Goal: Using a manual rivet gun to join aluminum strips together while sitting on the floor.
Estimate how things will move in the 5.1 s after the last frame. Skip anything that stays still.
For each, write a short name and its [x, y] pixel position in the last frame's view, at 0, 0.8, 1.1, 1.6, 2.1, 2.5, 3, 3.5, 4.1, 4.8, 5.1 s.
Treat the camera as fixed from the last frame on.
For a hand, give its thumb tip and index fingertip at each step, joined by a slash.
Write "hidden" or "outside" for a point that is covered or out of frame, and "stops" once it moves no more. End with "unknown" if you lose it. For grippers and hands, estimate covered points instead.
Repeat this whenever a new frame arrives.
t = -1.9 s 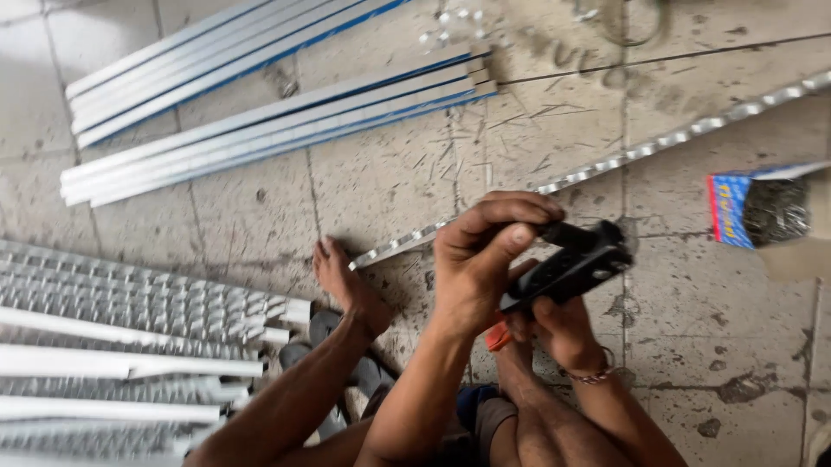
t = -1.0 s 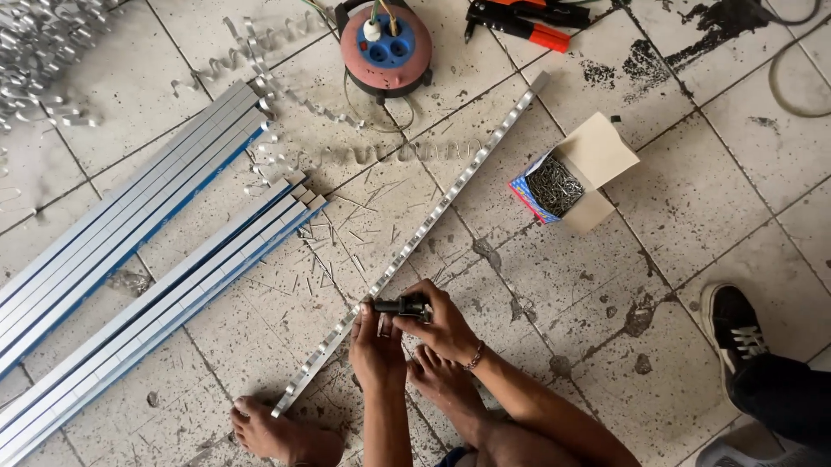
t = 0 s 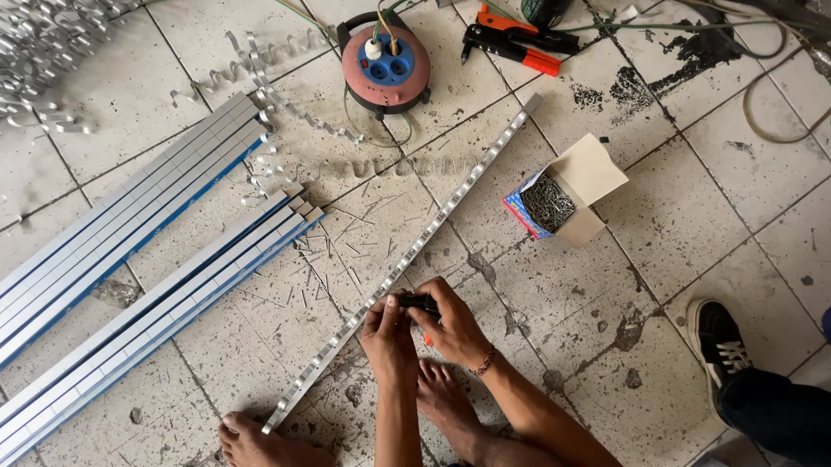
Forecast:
black rivet gun with orange handles: [422, 306] [418, 313] [418, 315] [419, 330] [413, 319] [396, 333] [391, 342] [395, 357] [399, 371] [403, 379] [397, 356]
left hand: [390, 306]/[391, 299] [387, 314]/[388, 306] [388, 315]/[391, 304] [389, 322]/[386, 314] [389, 321]/[386, 306] [360, 326]/[352, 315] [342, 320]/[353, 313] [346, 340]/[360, 332] [345, 336]/[362, 327] [344, 335]/[361, 327] [361, 331]/[370, 326]
right hand: [413, 310]/[416, 299] [411, 318]/[414, 307] [409, 317]/[411, 308] [414, 329]/[411, 319] [410, 311]/[408, 297] [387, 351]/[392, 296] [390, 355]/[379, 337] [403, 393]/[405, 350] [404, 393]/[397, 360] [409, 395]/[420, 398] [410, 388]/[418, 393]

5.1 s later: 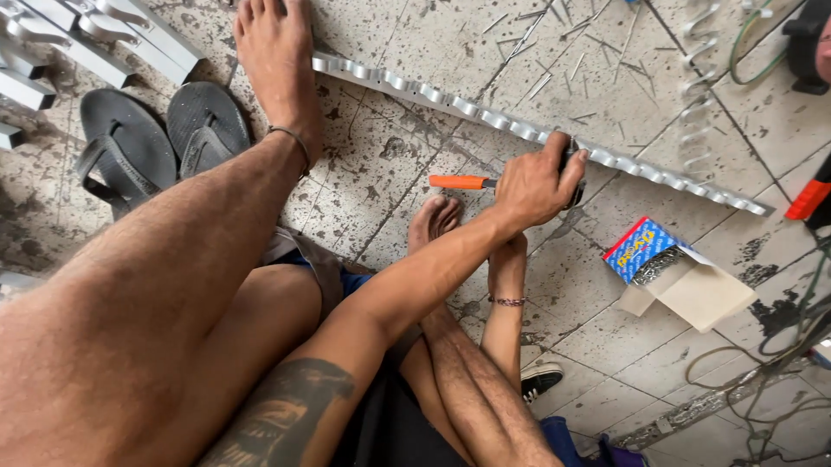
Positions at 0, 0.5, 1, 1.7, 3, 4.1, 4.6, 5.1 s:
black rivet gun with orange handles: [539, 201] [520, 216] [532, 222] [561, 209] [589, 228] [596, 255] [649, 276] [601, 262]
silver blind rivet: hidden hidden hidden hidden hidden hidden [709, 279] [658, 265]
left hand: [586, 157]/[568, 153] [564, 139]/[548, 147] [574, 139]/[559, 145] [610, 157]/[605, 165] [643, 211]/[620, 190] [630, 255]/[622, 236] [678, 303]/[694, 277] [635, 287]/[650, 263]
right hand: [489, 220]/[485, 230] [518, 230]/[491, 235] [540, 238]/[501, 246] [496, 209]/[490, 205] [514, 236]/[521, 218] [715, 268]/[726, 271] [716, 295]/[729, 273] [665, 276]/[658, 258]

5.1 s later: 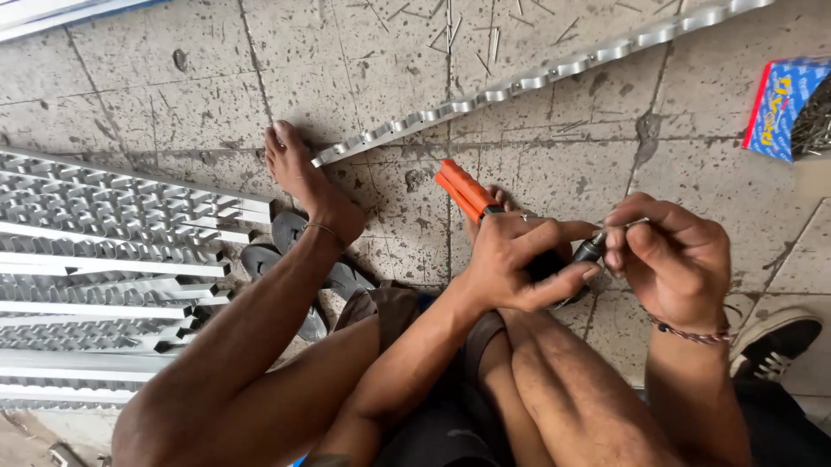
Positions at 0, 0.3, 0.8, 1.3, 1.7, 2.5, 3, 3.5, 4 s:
black rivet gun with orange handles: [530, 257] [527, 253] [521, 249] [493, 210] [504, 206] [527, 187] [523, 151] [525, 148] [514, 142]
silver blind rivet: [623, 226] [620, 227] [583, 229] hidden hidden [482, 128] hidden hidden hidden
left hand: [587, 267]/[591, 235] [587, 272]/[590, 238] [582, 256]/[558, 190] [463, 168]/[475, 122] [430, 136]/[429, 105] [480, 142]/[481, 126] [494, 133]/[496, 121] [495, 133]/[482, 106] [490, 139]/[475, 111]
right hand: [638, 235]/[621, 218] [645, 215]/[619, 222] [592, 217]/[577, 219] [540, 280]/[544, 182] [540, 285]/[544, 237] [508, 214]/[509, 199] [505, 179]/[515, 184] [513, 171]/[527, 166] [506, 166]/[528, 157]

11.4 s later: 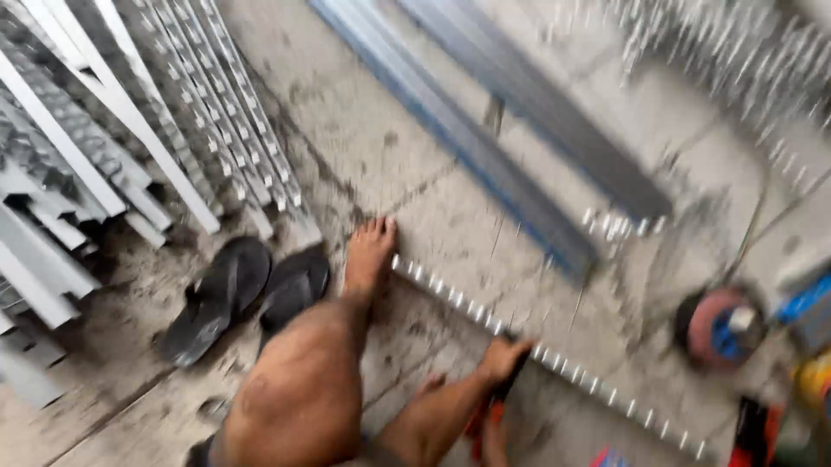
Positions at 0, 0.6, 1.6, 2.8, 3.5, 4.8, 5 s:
black rivet gun with orange handles: [504, 383] [525, 348] [514, 366] [522, 370] [518, 368] [566, 392] [552, 410]
left hand: [534, 336]/[521, 355] [539, 368]/[510, 371] [540, 320]/[529, 345] [556, 325]/[540, 357] [552, 329]/[535, 357] [577, 343]/[580, 363] [569, 345]/[574, 366]
right hand: [495, 400]/[476, 425] [490, 380]/[477, 388] [492, 402]/[488, 399] [521, 406]/[515, 388] [494, 395]/[488, 400] [494, 434]/[492, 444] [497, 449]/[498, 460]

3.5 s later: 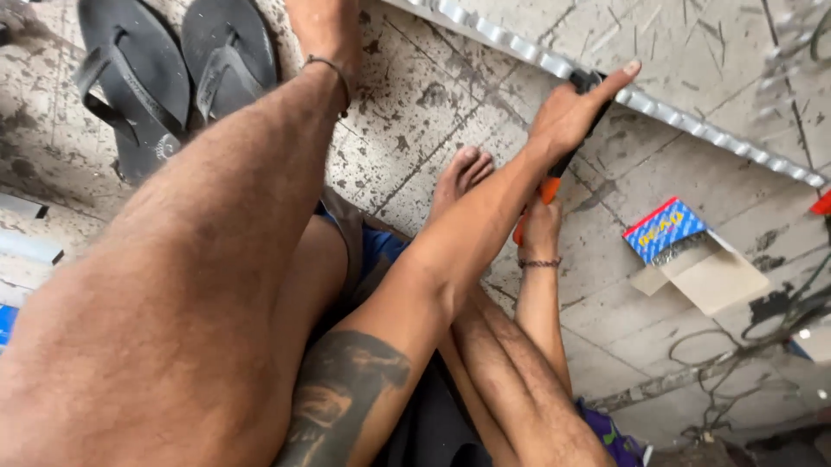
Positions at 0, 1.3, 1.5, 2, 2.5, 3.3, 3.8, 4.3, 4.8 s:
black rivet gun with orange handles: [567, 149] [646, 171] [618, 205] [599, 224] [617, 205] [660, 269] [739, 312] [687, 246] [707, 251]
silver blind rivet: hidden hidden hidden hidden hidden hidden hidden [765, 106] outside
left hand: [631, 77]/[596, 127] [682, 89]/[679, 120] [664, 97]/[666, 130] [674, 138]/[649, 147] [674, 133]/[665, 151] outside outside [772, 125]/[767, 92] outside
right hand: [534, 188]/[526, 194] [532, 238]/[531, 247] [534, 259]/[537, 269] [533, 276]/[526, 290] [554, 229]/[559, 219] [674, 306]/[603, 304] [769, 334]/[724, 297] [703, 262]/[651, 226] [732, 269]/[669, 230]

